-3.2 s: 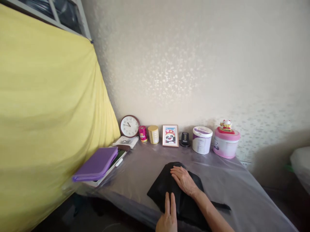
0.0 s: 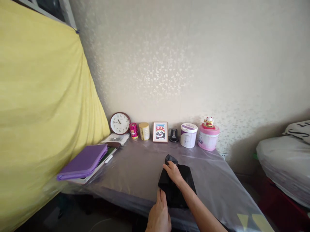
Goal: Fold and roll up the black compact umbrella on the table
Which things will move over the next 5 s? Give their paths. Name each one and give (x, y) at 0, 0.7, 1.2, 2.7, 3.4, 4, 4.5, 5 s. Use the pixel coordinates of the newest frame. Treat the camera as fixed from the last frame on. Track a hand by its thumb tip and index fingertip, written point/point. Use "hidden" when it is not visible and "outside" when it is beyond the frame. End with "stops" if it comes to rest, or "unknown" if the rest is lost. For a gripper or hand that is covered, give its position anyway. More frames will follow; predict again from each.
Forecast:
black compact umbrella: (175, 184) (174, 180) (174, 180) (173, 183) (172, 182) (172, 182) (171, 182) (169, 179)
left hand: (162, 215)/(163, 188) (165, 220)/(170, 188) (165, 218)/(171, 184) (160, 211)/(161, 186) (160, 210)/(160, 186) (160, 210)/(160, 189) (161, 211)/(165, 191) (158, 216)/(164, 187)
right hand: (164, 164)/(166, 167) (162, 166)/(162, 163) (160, 166)/(160, 164) (191, 168)/(190, 173) (183, 171)/(182, 174) (160, 164)/(160, 164) (157, 168)/(157, 166) (156, 176)/(152, 179)

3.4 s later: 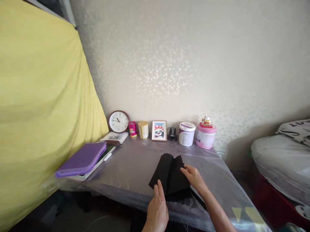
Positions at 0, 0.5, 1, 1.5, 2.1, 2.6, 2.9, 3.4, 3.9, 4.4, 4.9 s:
left hand: (159, 204)/(159, 182) (159, 205)/(159, 185) (160, 205)/(164, 187) (157, 210)/(163, 183) (158, 212)/(162, 180) (157, 206)/(160, 180) (158, 205)/(159, 179) (158, 207)/(159, 178) (157, 208)/(157, 184) (161, 209)/(164, 184) (157, 205)/(159, 180)
right hand: (181, 168)/(181, 170) (159, 161)/(159, 161) (156, 165)/(156, 164) (155, 172)/(152, 175) (160, 157)/(159, 161) (188, 164)/(186, 167) (183, 172)/(183, 173) (179, 167)/(178, 167) (158, 162)/(158, 159) (156, 166)/(153, 166) (156, 174)/(153, 178)

